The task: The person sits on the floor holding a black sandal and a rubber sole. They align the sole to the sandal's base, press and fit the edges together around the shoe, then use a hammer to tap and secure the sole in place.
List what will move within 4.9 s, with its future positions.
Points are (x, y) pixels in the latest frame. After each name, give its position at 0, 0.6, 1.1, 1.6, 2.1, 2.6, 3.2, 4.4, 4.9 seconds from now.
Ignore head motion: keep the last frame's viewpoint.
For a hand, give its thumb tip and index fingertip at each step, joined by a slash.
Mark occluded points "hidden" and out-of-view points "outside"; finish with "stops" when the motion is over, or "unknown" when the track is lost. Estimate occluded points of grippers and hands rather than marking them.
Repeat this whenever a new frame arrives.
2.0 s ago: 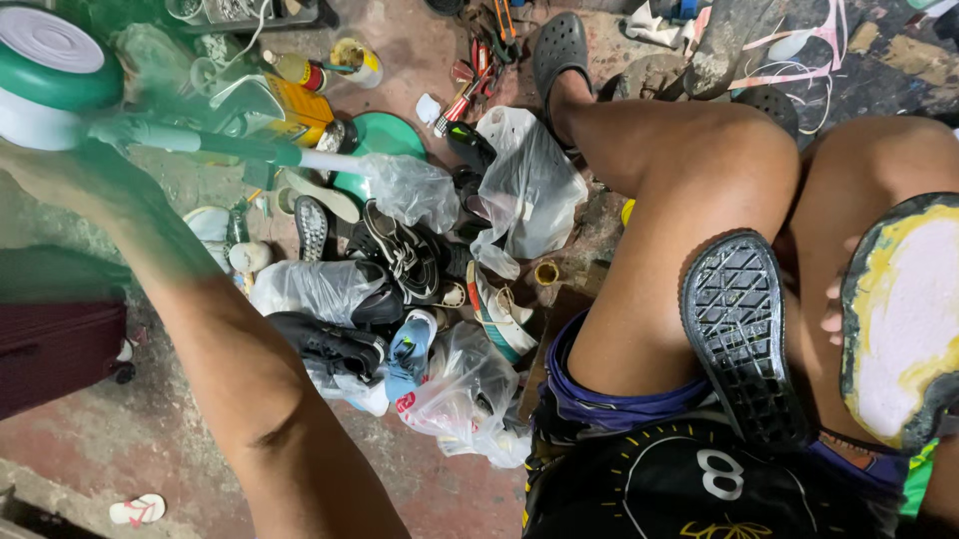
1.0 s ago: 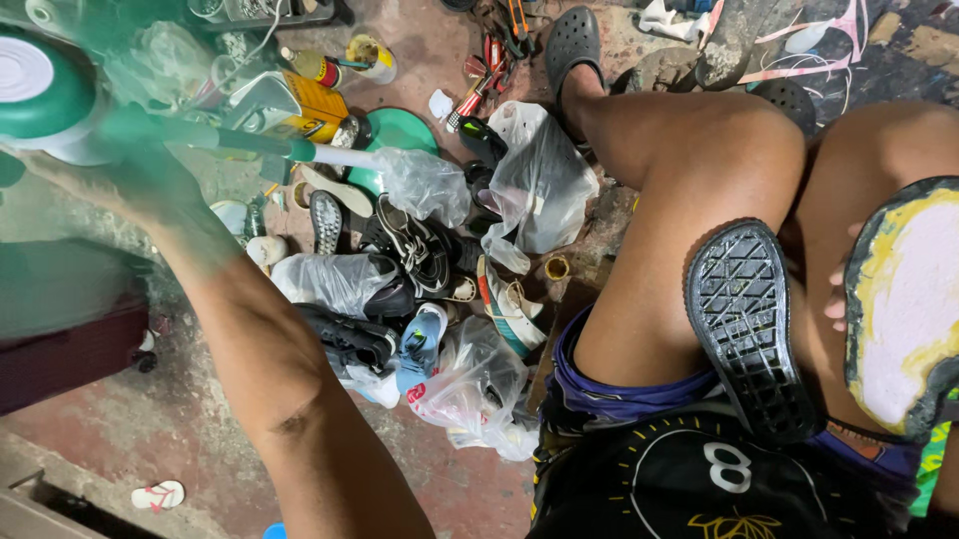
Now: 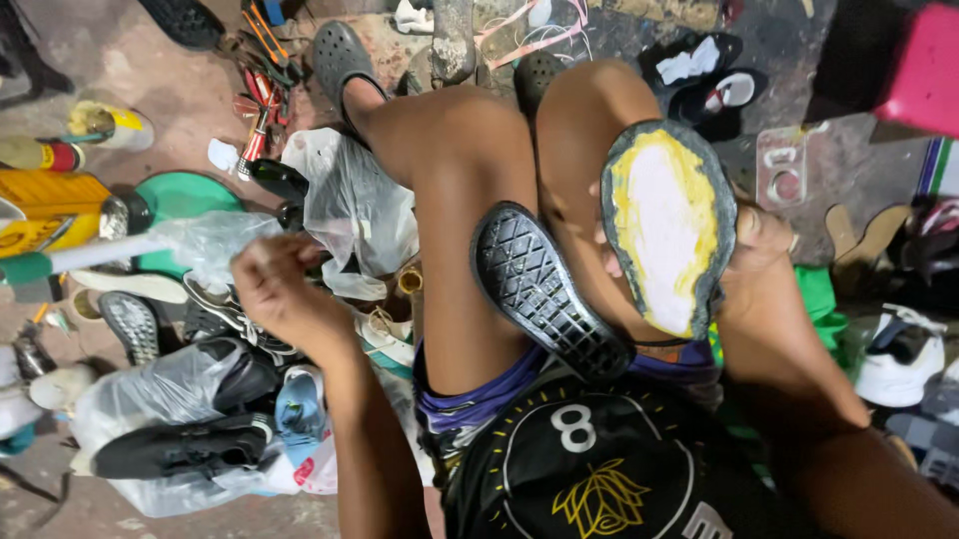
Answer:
black strapped sandal: (667, 228) (640, 234) (577, 279) (575, 285) (582, 302) (629, 322) (629, 316) (581, 268) (583, 270)
black rubber sole: (542, 289) (542, 289) hidden hidden hidden (527, 268) (515, 221) (515, 178) (516, 183)
left hand: (269, 245)/(282, 247) (650, 256)/(608, 148) (478, 191)/(575, 140) (476, 201)/(582, 153) (448, 224)/(511, 182) (500, 237)/(475, 216) (491, 169)/(564, 97) (447, 115)/(567, 115) (448, 128)/(570, 123)
right hand: (751, 227)/(632, 173) (612, 303)/(629, 188) (660, 241)/(597, 187) (596, 268)/(563, 259) (607, 265)/(577, 240) (654, 296)/(611, 269) (619, 274)/(574, 216) (600, 233)/(565, 185) (595, 233)/(566, 188)

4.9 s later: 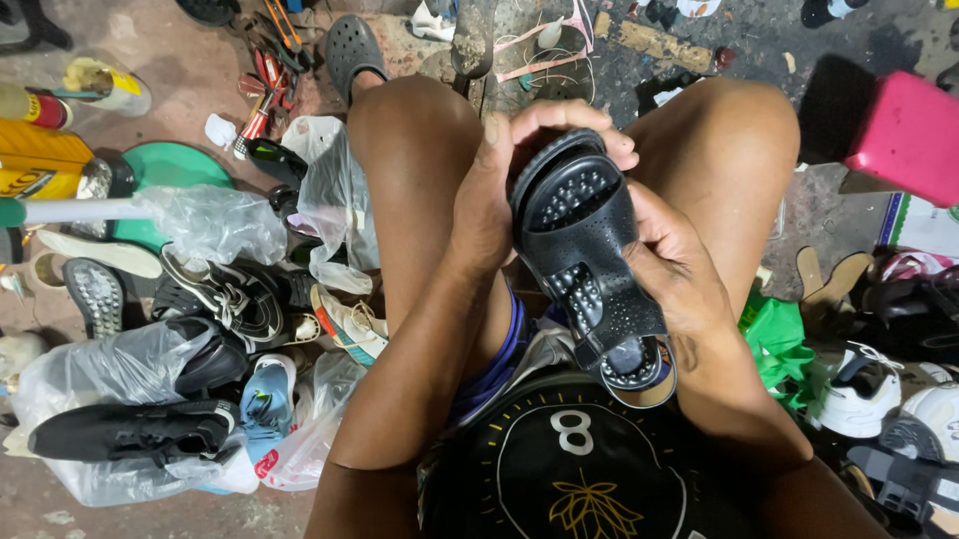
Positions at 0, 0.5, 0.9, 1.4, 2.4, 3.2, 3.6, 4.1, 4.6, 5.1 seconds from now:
black strapped sandal: (595, 277) (599, 268) (604, 267) (599, 272) (589, 278) (568, 288) (544, 290) (534, 283) (525, 277) (518, 279)
black rubber sole: (533, 187) (539, 195) (540, 191) (543, 192) (551, 168) (544, 181) (520, 188) (508, 186) (489, 185) (482, 185)
left hand: (481, 120)/(594, 131) (496, 115)/(608, 125) (499, 115)/(612, 125) (498, 120)/(610, 131) (490, 149)/(594, 141) (490, 181)/(561, 166) (488, 197)/(516, 175) (471, 189)/(514, 173) (468, 194)/(499, 175) (456, 196)/(488, 177)
right hand: (610, 240)/(582, 196) (620, 230)/(592, 186) (626, 230)/(596, 182) (621, 238)/(590, 189) (615, 243)/(584, 202) (576, 255)/(556, 226) (560, 270)/(555, 234) (556, 245)/(565, 216) (541, 239)/(540, 207) (542, 235)/(527, 205)

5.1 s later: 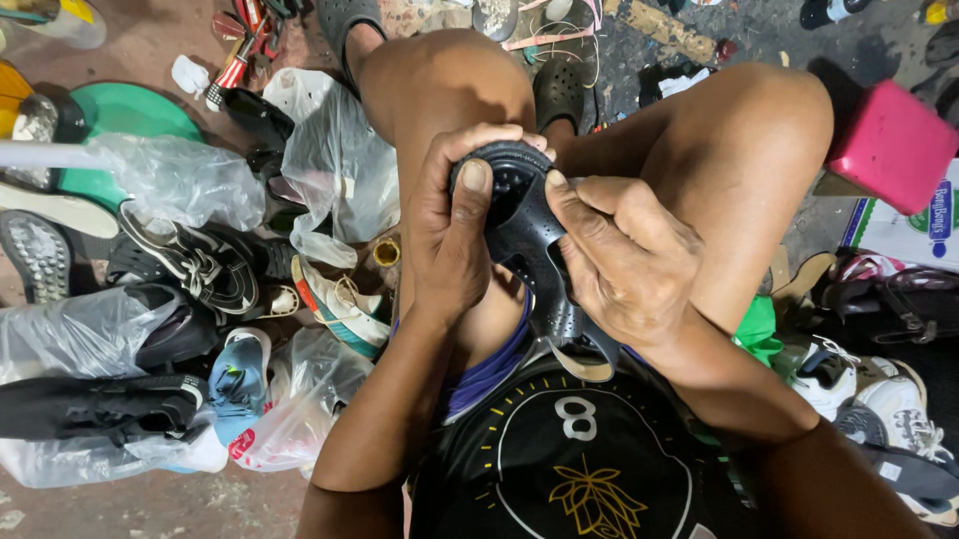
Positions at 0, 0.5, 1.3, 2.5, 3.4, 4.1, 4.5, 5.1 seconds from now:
black strapped sandal: (539, 262) (534, 248) (532, 259) (547, 261) (547, 178) (716, 97) (740, 26) outside
black rubber sole: (506, 156) (484, 152) (494, 139) (494, 154) (531, 113) (654, 102) (670, 33) outside
left hand: (478, 167)/(512, 147) (494, 169)/(497, 141) (483, 145)/(504, 134) (505, 170)/(525, 124) (413, 81)/(425, 47) (565, 26)/(669, 66) outside outside
right hand: (566, 216)/(558, 181) (562, 200)/(549, 168) (553, 208)/(541, 158) (541, 170)/(558, 158) (779, 202)/(676, 133) (940, 10)/outside outside outside

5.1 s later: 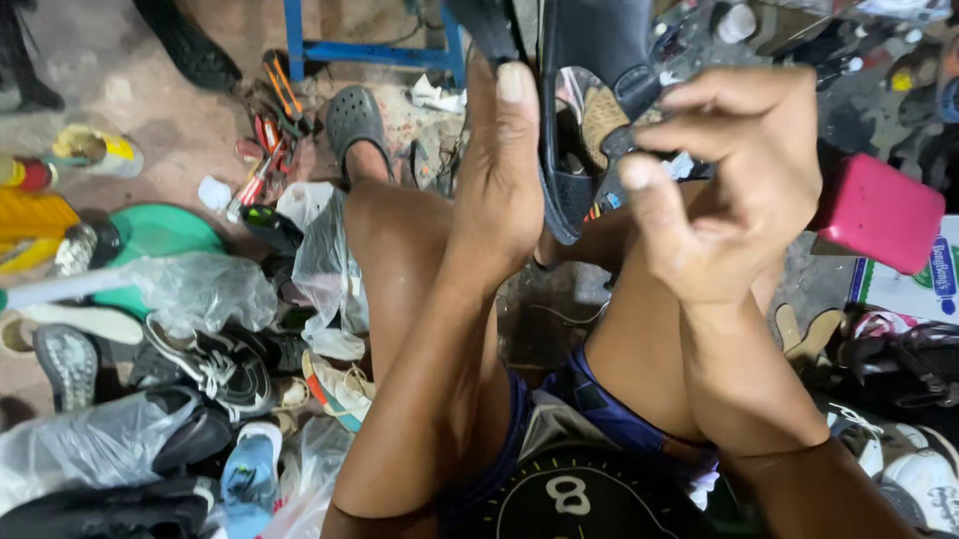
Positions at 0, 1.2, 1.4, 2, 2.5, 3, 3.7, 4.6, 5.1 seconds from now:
black strapped sandal: (587, 97) (603, 107) (598, 100) (582, 112) (576, 118) (564, 149) (492, 126) (575, 67) (572, 29)
black rubber sole: (502, 37) (521, 68) (527, 79) (519, 114) (518, 117) (521, 174) (576, 112) (659, 61) (640, 39)
left hand: (501, 82)/(515, 32) (514, 112)/(514, 54) (508, 114)/(494, 55) (491, 134)/(495, 82) (508, 127)/(509, 73) (528, 128)/(572, 89) (494, 161)/(565, 68) (447, 116)/(454, 59) (626, 168)/(605, 129)
right hand: (611, 162)/(653, 123) (556, 193)/(588, 188) (549, 191)/(577, 188) (548, 187)/(562, 194) (558, 184)/(566, 194) (674, 174)/(673, 129) (637, 209)/(582, 190) (693, 167)/(643, 63) (673, 163)/(666, 44)

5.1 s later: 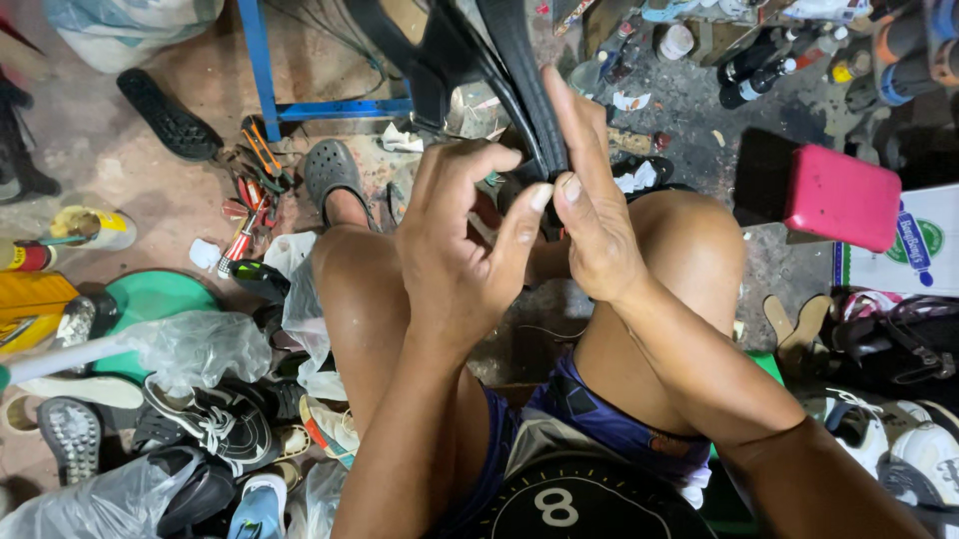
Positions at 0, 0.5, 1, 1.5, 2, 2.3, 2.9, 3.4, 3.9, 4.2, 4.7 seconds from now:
black strapped sandal: (468, 82) (433, 111) (439, 113) (487, 113) (581, 116) (549, 123) (473, 107) (407, 130) (405, 124) (434, 132) (571, 150)
black rubber sole: (527, 82) (492, 96) (507, 111) (540, 105) (534, 118) (502, 126) (498, 174) (333, 162) (374, 153) (355, 116) (503, 117)
left hand: (534, 190)/(509, 160) (534, 189)/(510, 188) (520, 197)/(516, 181) (520, 190)/(500, 161) (496, 170)/(482, 135) (521, 173)/(498, 126) (446, 159)/(433, 136) (361, 169)/(385, 120) (341, 166)/(384, 91) (358, 159)/(404, 93) (499, 178)/(491, 114)
right hand: (569, 181)/(558, 82) (569, 179)/(533, 112) (573, 181)/(529, 105) (599, 142)/(518, 123) (670, 85)/(537, 111) (640, 102)/(528, 119) (547, 168)/(515, 124) (530, 185)/(486, 185) (521, 181)/(489, 207) (592, 153)/(538, 108) (528, 174)/(597, 46)

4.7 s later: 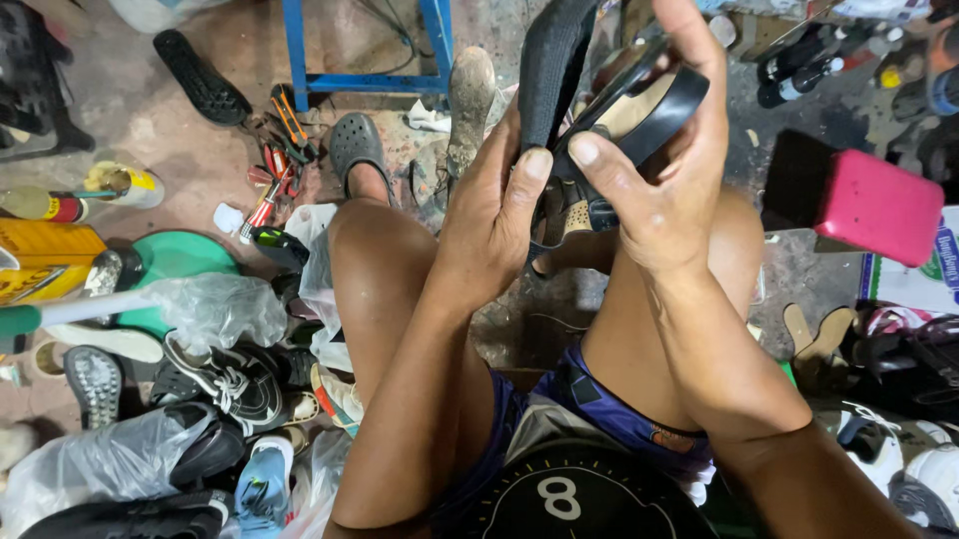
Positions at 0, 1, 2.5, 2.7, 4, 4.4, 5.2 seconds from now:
black strapped sandal: (617, 127) (608, 138) (617, 151) (620, 156) (551, 164) (519, 145) (488, 125)
black rubber sole: (548, 90) (554, 144) (574, 138) (569, 136) (610, 167) (579, 114) (535, 113)
left hand: (539, 153)/(535, 86) (517, 153)/(555, 114) (573, 213)/(560, 129) (574, 197)/(565, 131) (508, 164)/(526, 140) (485, 156)/(454, 97) (521, 169)/(406, 69)
right hand: (572, 148)/(656, 18) (568, 128)/(651, 64) (600, 115)/(667, 66) (595, 120)/(663, 72) (672, 122)/(674, 86) (606, 153)/(535, 126) (574, 178)/(559, 99)

